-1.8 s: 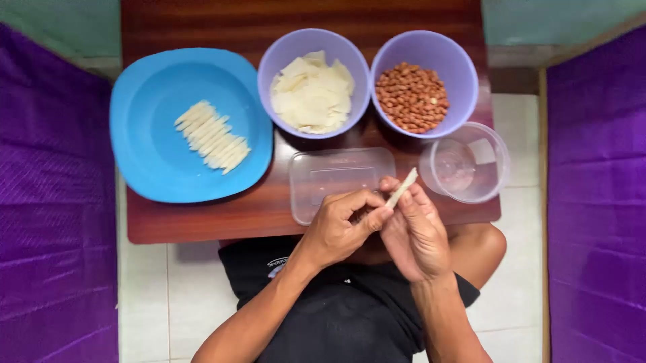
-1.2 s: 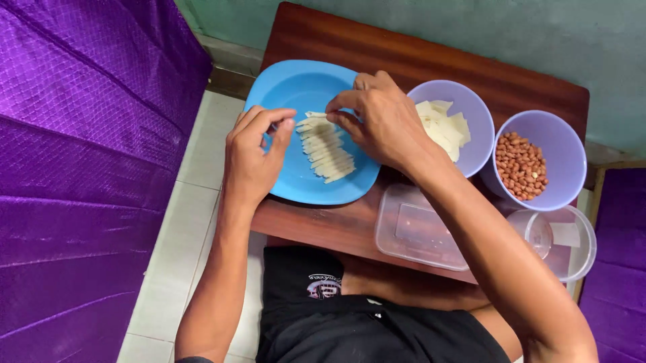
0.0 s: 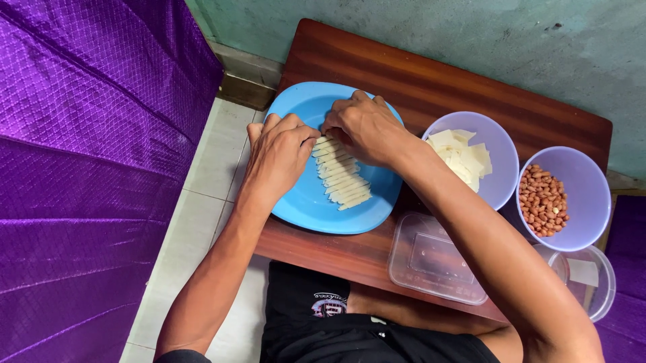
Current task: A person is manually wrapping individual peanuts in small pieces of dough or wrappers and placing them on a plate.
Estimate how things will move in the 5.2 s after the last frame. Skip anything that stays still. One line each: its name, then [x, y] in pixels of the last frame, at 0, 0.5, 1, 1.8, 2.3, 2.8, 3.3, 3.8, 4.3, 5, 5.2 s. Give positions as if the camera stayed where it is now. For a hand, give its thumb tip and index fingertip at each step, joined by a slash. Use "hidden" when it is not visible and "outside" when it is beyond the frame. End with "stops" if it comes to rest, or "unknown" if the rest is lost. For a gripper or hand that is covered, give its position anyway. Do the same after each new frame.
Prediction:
triangular pale wrapper piece: hidden hidden hidden [458, 189] [518, 238] [485, 262] [478, 269] [489, 266] [484, 281] [499, 291] [490, 290]
left hand: [311, 140]/[316, 138] [309, 138]/[315, 135] [306, 135]/[319, 116] [439, 181]/[453, 167] [515, 244]/[511, 196] [472, 276]/[470, 262] [475, 274]/[482, 270] [474, 252]/[484, 245] [491, 307]/[497, 266] [511, 319]/[514, 275] [508, 316]/[504, 260]
right hand: [338, 131]/[333, 134] [339, 130]/[334, 134] [336, 133]/[330, 135] [462, 203]/[465, 190] [532, 252]/[540, 223] [486, 273]/[499, 244] [468, 277]/[476, 272] [488, 283]/[499, 275] [501, 289]/[501, 293] [507, 301]/[505, 295] [507, 308]/[504, 301]

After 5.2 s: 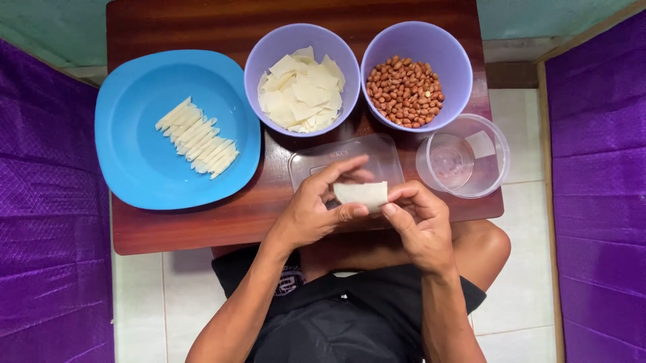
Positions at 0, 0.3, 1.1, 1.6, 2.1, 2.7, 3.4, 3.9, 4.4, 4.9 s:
triangular pale wrapper piece: [361, 195] [366, 193] [373, 200] [370, 203] [364, 206] [362, 210] [375, 150] [352, 183] [351, 190] [342, 189]
clear rectangular plastic lid: [347, 174] [347, 174] [347, 174] [347, 174] [347, 174] [347, 174] [343, 176] [344, 181] [346, 188] [347, 192]
left hand: [370, 214]/[366, 160] [366, 207]/[363, 194] [353, 204]/[357, 198] [345, 206]/[345, 199] [358, 211]/[366, 197] [367, 211]/[374, 197] [323, 173]/[330, 179] [323, 178]/[330, 182] [321, 198]/[327, 191] [323, 199]/[328, 194]
right hand: [387, 205]/[385, 200] [372, 205]/[374, 183] [388, 195]/[386, 188] [388, 196]/[385, 189] [379, 205]/[376, 197] [381, 212]/[370, 220] [379, 165]/[369, 158] [365, 193]/[364, 186] [356, 214]/[355, 205] [360, 196]/[354, 190]

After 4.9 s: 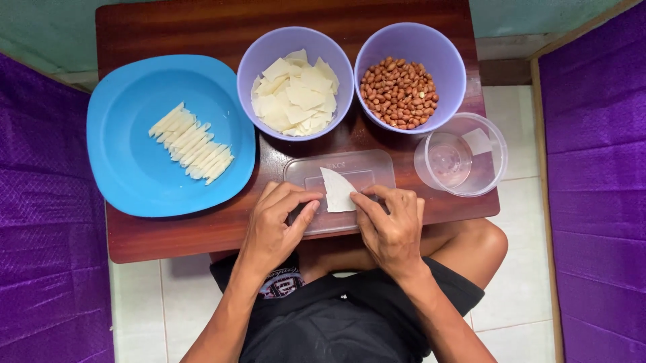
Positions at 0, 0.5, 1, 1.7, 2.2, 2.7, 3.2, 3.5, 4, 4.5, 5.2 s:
triangular pale wrapper piece: [338, 192] [344, 193] [344, 193] [344, 193] [344, 193] [344, 193] [344, 193] [344, 193] [340, 205] stops
left hand: [318, 203]/[323, 198] [376, 98]/[380, 84] [374, 74]/[382, 58] [374, 81]/[381, 65] [374, 81]/[384, 66] [374, 81]/[385, 67] [374, 78]/[384, 64] [384, 68]/[391, 57] [340, 234]/[339, 222] [336, 224]/[336, 222] [340, 231]/[338, 220]
right hand: [356, 199]/[349, 193] [417, 113]/[418, 81] [409, 86]/[406, 73] [429, 75]/[421, 69] [434, 68]/[432, 86] [433, 77]/[446, 97] [437, 83]/[432, 87] [437, 110]/[428, 106] [352, 221]/[349, 218] [347, 218]/[344, 216] [347, 220]/[344, 216]

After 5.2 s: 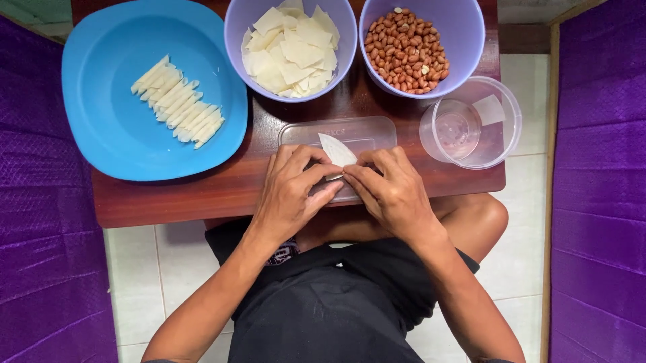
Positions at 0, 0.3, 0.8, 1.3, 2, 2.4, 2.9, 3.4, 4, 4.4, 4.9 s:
left hand: [340, 185]/[339, 173] [339, 178]/[338, 174] [340, 178]/[336, 175] [338, 180]/[337, 171] [338, 174]/[338, 171] [340, 170]/[339, 166] [339, 172]/[338, 165] [336, 172]/[332, 170] [341, 176]/[339, 161] [334, 170]/[334, 162] [333, 165]/[334, 145]
right hand: [348, 172]/[345, 168] [346, 176]/[345, 172] [348, 180]/[345, 176] [346, 175]/[345, 170] [346, 171]/[341, 170] [349, 169]/[345, 166] [348, 170]/[347, 168] [343, 172]/[346, 161] [343, 173]/[345, 170] [343, 166]/[344, 164] [342, 158]/[345, 155]

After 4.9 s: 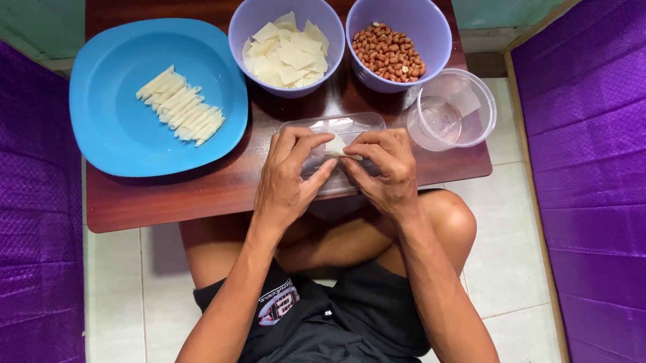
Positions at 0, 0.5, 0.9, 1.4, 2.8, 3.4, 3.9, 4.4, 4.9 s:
left hand: [335, 160]/[334, 139] [334, 159]/[337, 151] [336, 160]/[335, 152] [338, 162]/[334, 160] [341, 162]/[334, 162] [341, 161]/[336, 158] [343, 161]/[338, 157] [342, 157]/[338, 151] [341, 154]/[336, 151]

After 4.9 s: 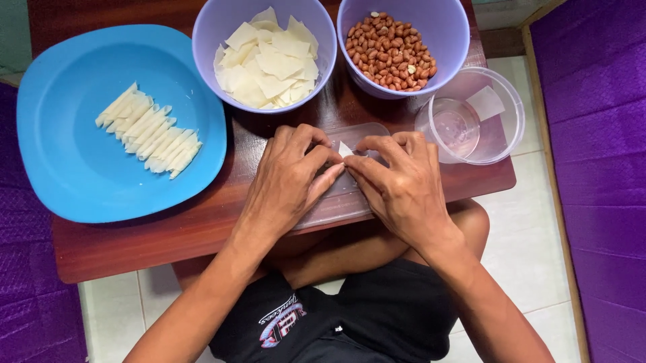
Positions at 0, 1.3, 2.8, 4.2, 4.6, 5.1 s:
triangular pale wrapper piece: [344, 151] [354, 173] [341, 161] [343, 184] [340, 185] [352, 175]
left hand: [341, 167]/[335, 163] [347, 176]/[359, 158] [355, 173]/[344, 166] [344, 186]/[342, 173] [356, 198]/[350, 184] [324, 174]/[357, 195]
right hand: [351, 163]/[351, 163] [358, 170]/[344, 189] [356, 166]/[350, 164] [355, 186]/[342, 185] [355, 192]/[343, 189] [358, 178]/[344, 174]

